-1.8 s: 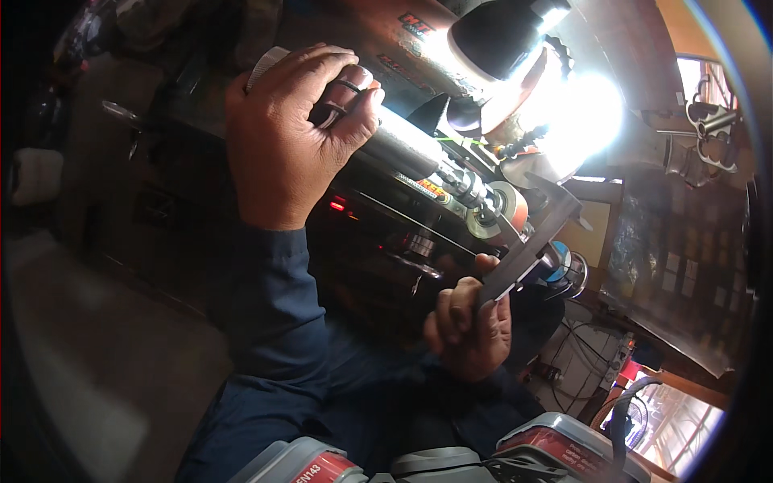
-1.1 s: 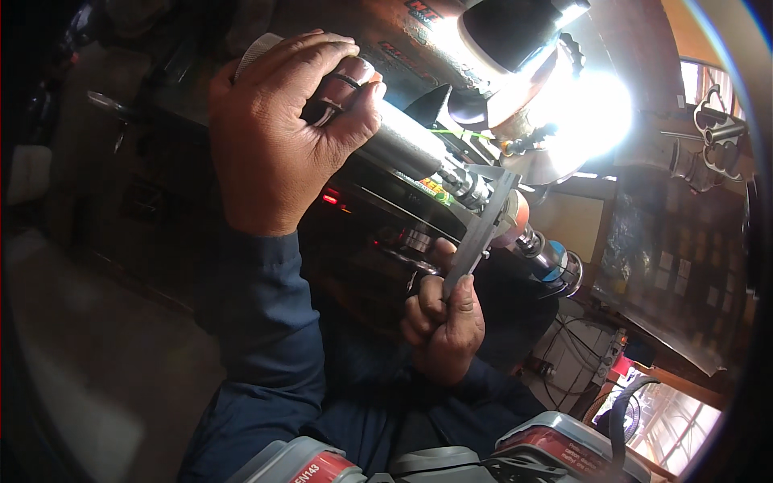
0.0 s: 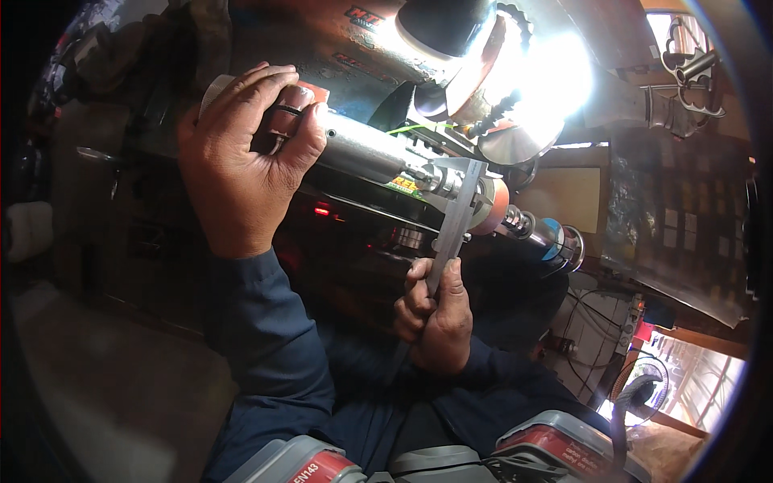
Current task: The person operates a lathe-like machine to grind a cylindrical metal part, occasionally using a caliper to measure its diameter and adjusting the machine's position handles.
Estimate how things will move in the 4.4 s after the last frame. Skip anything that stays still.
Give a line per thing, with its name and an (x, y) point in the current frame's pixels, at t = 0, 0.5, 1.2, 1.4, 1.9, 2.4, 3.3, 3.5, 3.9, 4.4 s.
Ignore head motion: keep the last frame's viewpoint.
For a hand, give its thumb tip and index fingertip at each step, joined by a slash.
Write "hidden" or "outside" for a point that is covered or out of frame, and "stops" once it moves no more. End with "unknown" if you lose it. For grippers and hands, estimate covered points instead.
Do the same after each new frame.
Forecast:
steel vernier caliper: (458, 219) (453, 221) (453, 220) (453, 220) (450, 221) (551, 262) hidden hidden hidden hidden
left hand: (318, 103)/(297, 73) (310, 108)/(291, 74) (311, 109)/(292, 76) (311, 108)/(291, 76) (307, 109)/(290, 76) (261, 93)/(249, 68) (189, 40)/(184, 34) (171, 37)/(169, 33) (254, 33)/(236, 35) (271, 26)/(247, 16)
right hand: (462, 259)/(414, 273) (456, 262)/(408, 276) (455, 261)/(407, 278) (454, 260)/(405, 279) (451, 262)/(405, 280) (554, 326)/(513, 312) (531, 356)/(535, 356) (524, 347)/(527, 346) (572, 315)/(574, 309) (410, 256)/(371, 239)

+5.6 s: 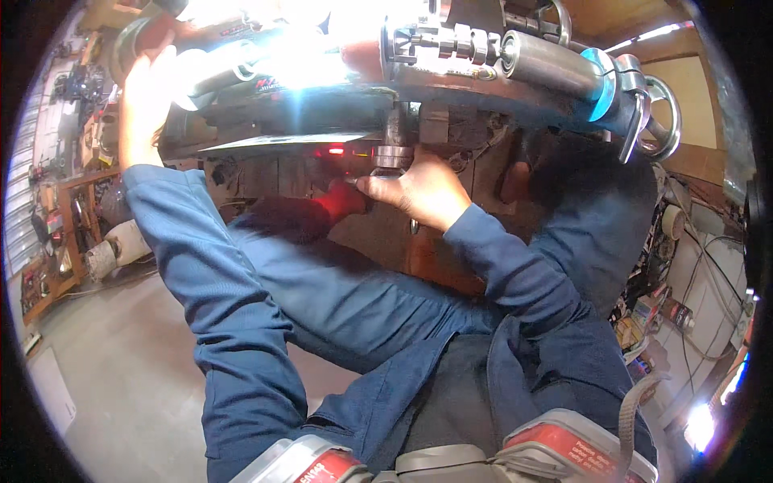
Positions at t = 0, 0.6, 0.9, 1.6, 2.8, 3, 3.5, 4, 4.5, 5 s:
chrome spoked handwheel: (657, 118) (657, 118) (655, 111) (651, 104) (656, 114) (657, 117) (649, 112) (649, 106) (645, 104) (631, 110)
left hand: (169, 51)/(168, 60) (179, 53)/(174, 53) (191, 33)/(183, 34) (191, 23)/(188, 28) (179, 48)/(173, 42) (180, 51)/(173, 44) (172, 57)/(167, 48) (179, 45)/(173, 41) (179, 48)/(178, 44) (176, 52)/(176, 46)
right hand: (365, 186)/(378, 171) (648, 113)/(648, 69) (656, 110)/(662, 93) (637, 127)/(662, 114) (632, 64)/(631, 75) (616, 64)/(624, 81) (607, 72)/(605, 82) (644, 61)/(636, 63) (648, 122)/(657, 105) (601, 128)/(607, 111)

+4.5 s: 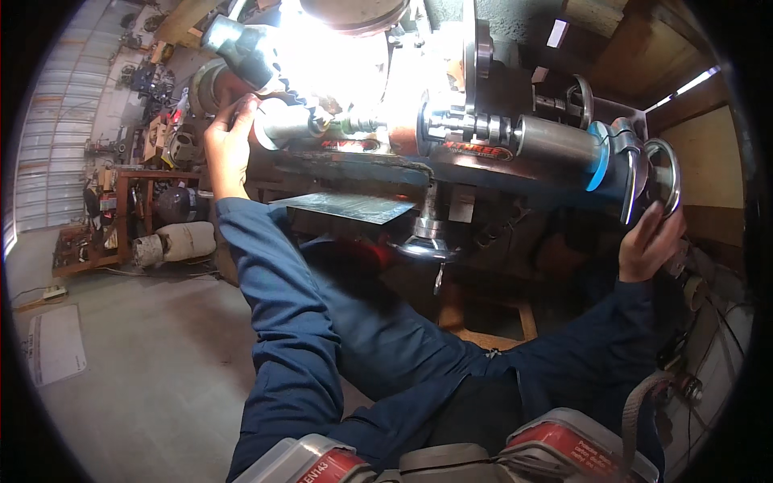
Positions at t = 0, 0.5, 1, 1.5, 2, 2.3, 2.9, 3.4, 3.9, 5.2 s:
chrome spoked handwheel: (659, 180) (656, 181) (661, 183) (661, 181) (666, 194) (668, 201) (680, 189) (669, 183) (677, 174) (671, 178)
right hand: (659, 199)/(671, 179) (625, 202)/(633, 183) (630, 195)/(646, 178) (653, 207)/(672, 189) (656, 140)/(652, 148) (642, 137)/(650, 154) (647, 135)/(651, 152) (680, 146)/(677, 131) (664, 197)/(665, 185) (679, 187)/(686, 167)

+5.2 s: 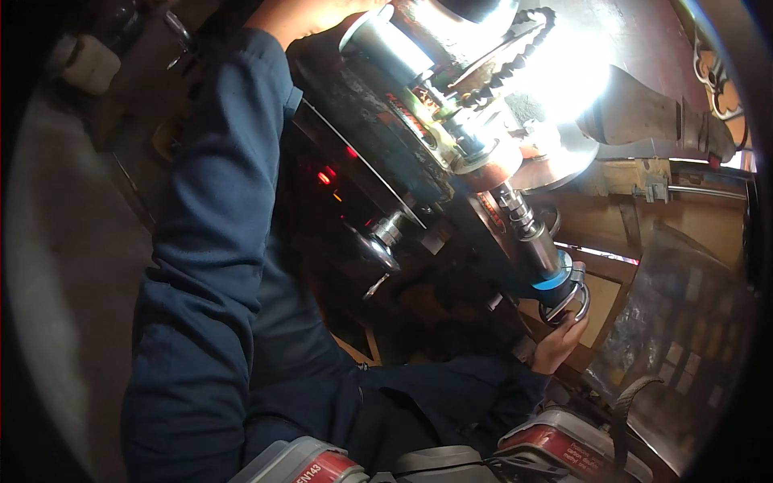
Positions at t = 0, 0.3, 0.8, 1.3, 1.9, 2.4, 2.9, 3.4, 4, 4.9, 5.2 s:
right hand: (573, 312)/(581, 303) (590, 276)/(578, 273) (576, 266)/(567, 276) (579, 273)/(568, 278) (578, 312)/(590, 304) (528, 298)/(537, 291) (537, 310)/(556, 309) (583, 299)/(588, 287) (578, 277)/(569, 273) (566, 277)/(566, 285) (575, 276)/(568, 275)

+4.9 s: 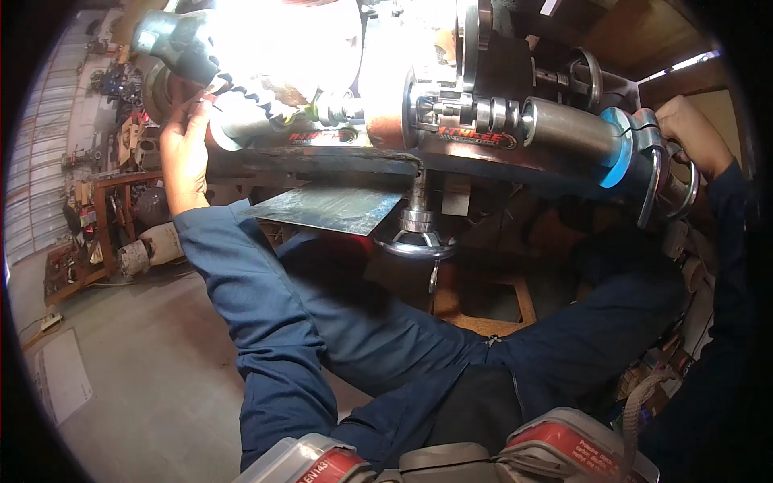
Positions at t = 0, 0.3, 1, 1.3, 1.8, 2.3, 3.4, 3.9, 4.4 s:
right hand: (661, 132)/(667, 142) (670, 124)/(662, 127) (691, 161)/(687, 135) (693, 176)/(694, 148) (681, 197)/(702, 178) (641, 209)/(670, 193) (680, 190)/(701, 176) (687, 122)/(680, 115) (670, 117)/(670, 139)

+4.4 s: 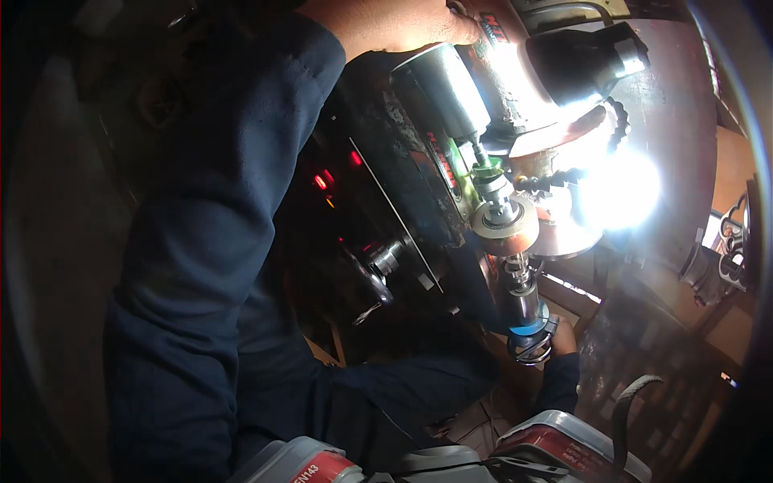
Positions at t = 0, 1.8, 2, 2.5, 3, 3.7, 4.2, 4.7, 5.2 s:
left hand: (469, 27)/outside (466, 17)/outside (458, 19)/outside (448, 29)/(438, 7) (455, 32)/(438, 9) (467, 31)/(440, 8) (468, 30)/(434, 7) (476, 26)/(428, 4) (469, 23)/(447, 2)
right hand: (546, 314)/(537, 322) (539, 350)/(552, 351) (554, 344)/(560, 333) (556, 334)/(555, 326) (551, 324)/(543, 325) (541, 319)/(535, 322) (540, 320)/(533, 323) (545, 318)/(537, 322) (553, 333)/(550, 325)

